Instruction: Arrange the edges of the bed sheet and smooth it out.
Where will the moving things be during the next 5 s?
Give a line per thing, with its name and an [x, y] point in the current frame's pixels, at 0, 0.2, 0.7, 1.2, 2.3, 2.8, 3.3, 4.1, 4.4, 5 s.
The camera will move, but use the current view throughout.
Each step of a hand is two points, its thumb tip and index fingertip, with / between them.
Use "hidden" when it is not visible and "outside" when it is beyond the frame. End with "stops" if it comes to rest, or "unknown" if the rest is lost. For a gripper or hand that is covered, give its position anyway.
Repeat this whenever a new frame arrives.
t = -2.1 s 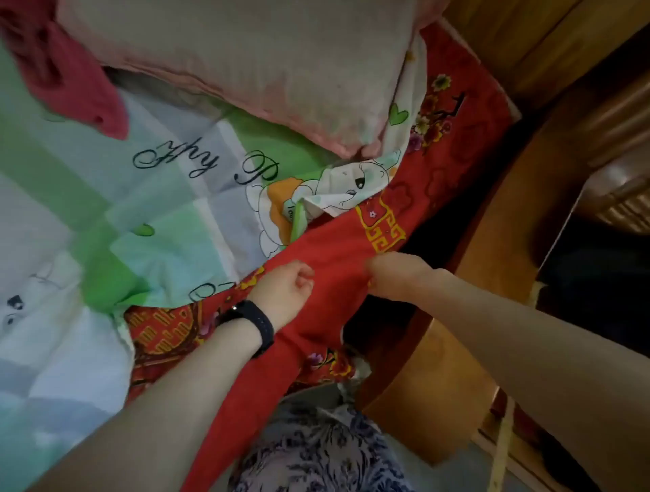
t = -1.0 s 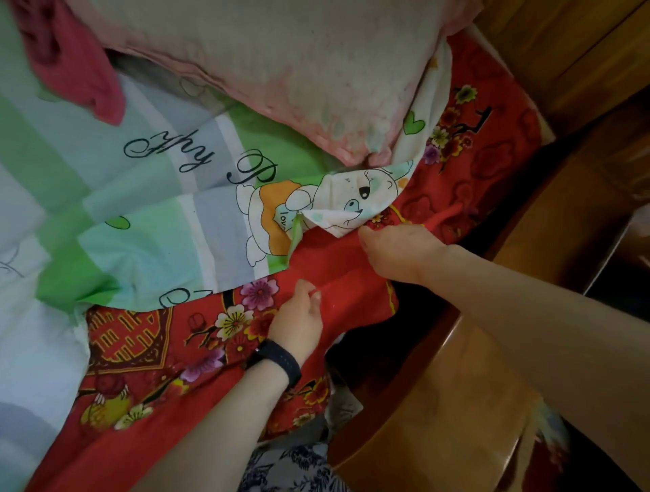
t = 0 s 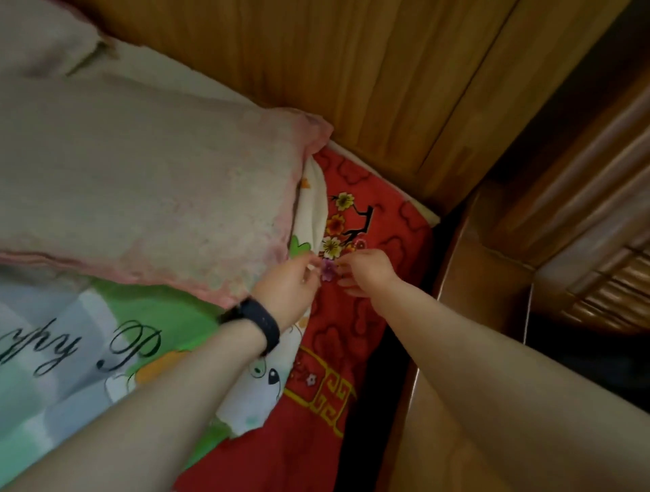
red floral under-sheet: [335, 345] [335, 345] [345, 301] [342, 291] [345, 308] [349, 320] stops
striped cartoon pig bed sheet: [81, 375] [81, 375] [81, 375] [81, 375] [81, 375] [71, 334] [60, 354] [49, 408] [29, 446] [6, 474]
left hand: [317, 265]/[325, 262] [340, 220]/[346, 223] [384, 149]/[345, 177] [368, 158]/[368, 157] [335, 210]/[330, 185] [307, 326]/[289, 269] [262, 304]/[270, 291] [284, 291]/[283, 298] [242, 317]/[253, 311] [260, 385]/[245, 373]
right hand: [339, 261]/[334, 265] [357, 234]/[349, 236] [432, 207]/[375, 213] [427, 184]/[401, 185] [366, 205]/[385, 186] [321, 233]/[322, 201] [332, 203]/[332, 211] [301, 228]/[307, 244] [316, 235]/[313, 248] [297, 339]/[284, 320]

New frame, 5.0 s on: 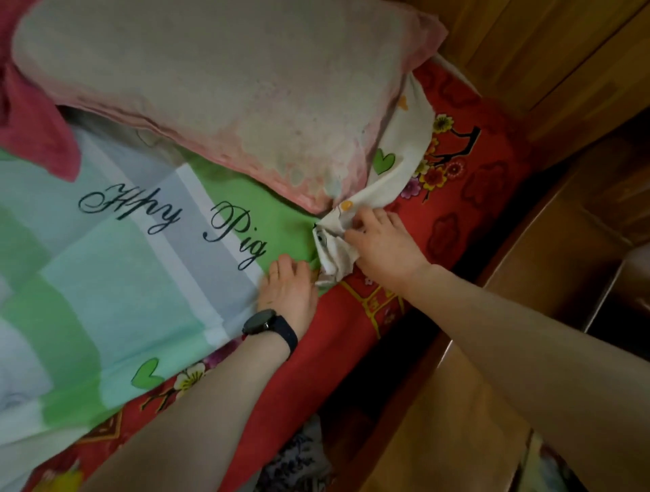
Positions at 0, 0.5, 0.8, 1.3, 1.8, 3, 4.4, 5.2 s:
striped cartoon pig bed sheet: [122, 284] [95, 301] [130, 296] [160, 295] [183, 278] [322, 241] [410, 190] [320, 262]
left hand: [317, 280]/[305, 268] [321, 252]/[297, 253] [320, 289]/[327, 267] [375, 315]/[377, 321] [399, 312]/[393, 318] [418, 119]/[419, 112] [454, 72]/[459, 73] [401, 164]/[418, 148]
right hand: [359, 251]/[349, 231] [368, 205]/[359, 213] [414, 251]/[412, 237] [466, 243]/[458, 238] [414, 205]/[416, 205] [414, 132]/[425, 128] [484, 163]/[469, 140] [420, 195]/[429, 178]

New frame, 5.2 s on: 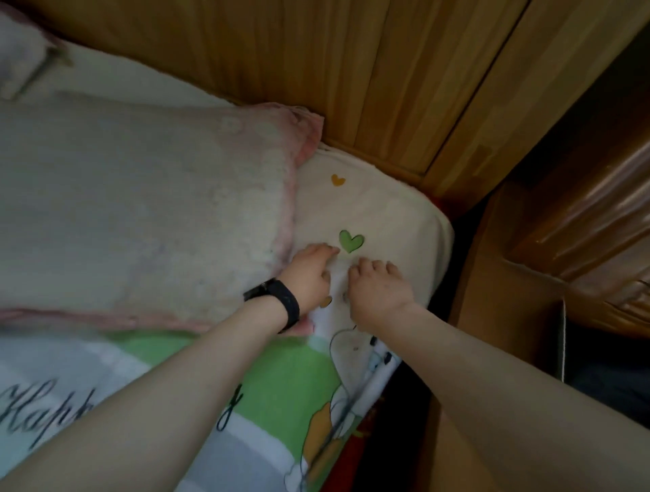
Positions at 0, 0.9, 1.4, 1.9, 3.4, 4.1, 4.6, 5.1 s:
striped cartoon pig bed sheet: [269, 406] outside outside outside outside outside outside outside
left hand: [322, 265]/[335, 240] outside outside outside outside outside outside outside
right hand: [352, 291]/[357, 264] outside outside outside outside outside outside outside

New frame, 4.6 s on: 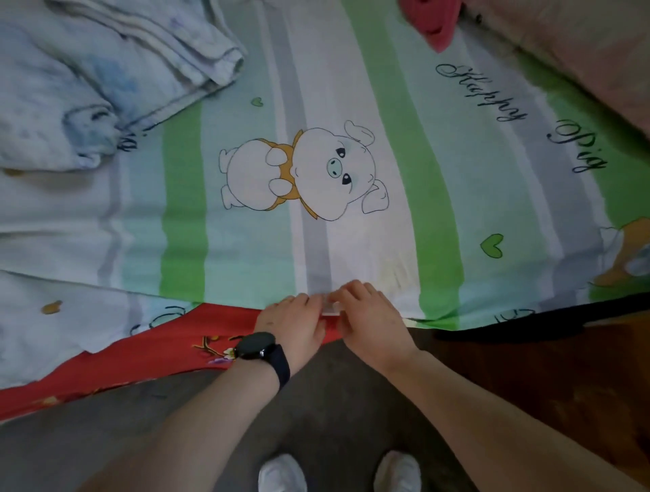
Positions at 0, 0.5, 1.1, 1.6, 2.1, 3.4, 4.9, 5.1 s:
red floral under-sheet: [183, 345] [183, 345] [183, 345] [183, 345] [183, 345] [279, 360] hidden hidden
striped cartoon pig bed sheet: [315, 183] [302, 189] [298, 187] [289, 196] outside stops
left hand: [324, 311]/[320, 302] [182, 314]/[187, 267] [96, 329]/[115, 317] [113, 368]/[113, 334] [159, 363]/[173, 328] [233, 360]/[235, 351] [299, 204]/[303, 205] [358, 167]/[360, 177]
right hand: [345, 318]/[332, 302] [220, 316]/[213, 289] [220, 323]/[202, 284] [176, 351]/[188, 344] [222, 350]/[215, 321] [295, 350]/[295, 345] [357, 174]/[362, 176] [422, 145]/[419, 154]

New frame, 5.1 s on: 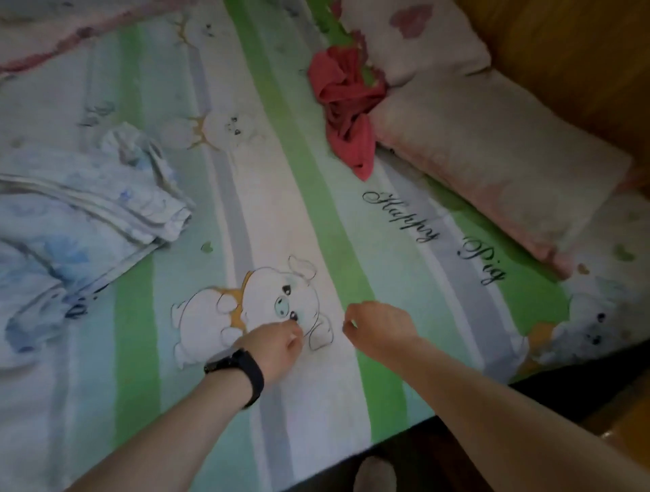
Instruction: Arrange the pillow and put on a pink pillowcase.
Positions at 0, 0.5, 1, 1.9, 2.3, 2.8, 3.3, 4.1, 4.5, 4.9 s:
long pale pillow with pink trim: [503, 162] [503, 162] [503, 162] [494, 152] [514, 147] [516, 162] [511, 153] [495, 132] stops
pink pillowcase: [347, 101] [347, 101] [347, 101] [347, 101] [347, 101] [347, 101] [347, 101] [347, 101] [346, 110] [353, 129]
left hand: [297, 336]/[301, 339] [348, 204]/[352, 208] [434, 146]/[410, 138] [444, 115]/[400, 138] [475, 92]/[437, 100] [486, 96]/[450, 127] [470, 89]/[442, 107] [452, 99]/[439, 84] [347, 149]/[336, 131] [364, 164]/[364, 163]
right hand: [348, 313]/[349, 311] [424, 206]/[418, 218] [485, 128]/[484, 127] [513, 99]/[534, 102] [571, 81]/[574, 89] [563, 119]/[586, 126] [578, 101]/[582, 99] [475, 104]/[481, 91] [383, 147]/[378, 141] [367, 133]/[381, 132]

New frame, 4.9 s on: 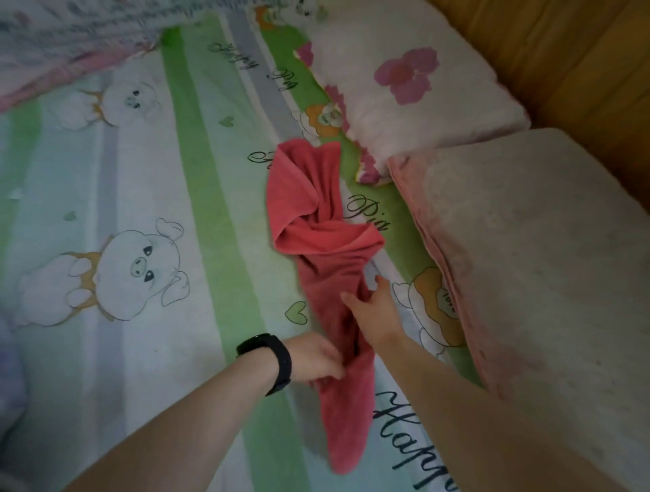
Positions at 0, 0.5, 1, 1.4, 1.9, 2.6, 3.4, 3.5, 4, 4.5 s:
pink pillowcase: [327, 269] [390, 236] [363, 236] [355, 235] [357, 239] [342, 202] [335, 203] [333, 202] [332, 202] [338, 186]
left hand: [342, 370]/[341, 375] [361, 285]/[340, 236] [360, 234]/[346, 202] [361, 190]/[339, 152] [344, 202]/[331, 177] [316, 181]/[318, 185] [320, 158]/[309, 170] [316, 159]/[309, 167] [320, 164]/[314, 170] [319, 149]/[313, 153]
right hand: [348, 292]/[372, 275] [464, 237]/[477, 197] [392, 257]/[387, 233] [397, 297]/[390, 259] [393, 262]/[393, 240] [352, 159]/[351, 152] [338, 167]/[345, 159] [338, 167]/[345, 159] [338, 166]/[345, 157] [345, 125]/[344, 120]

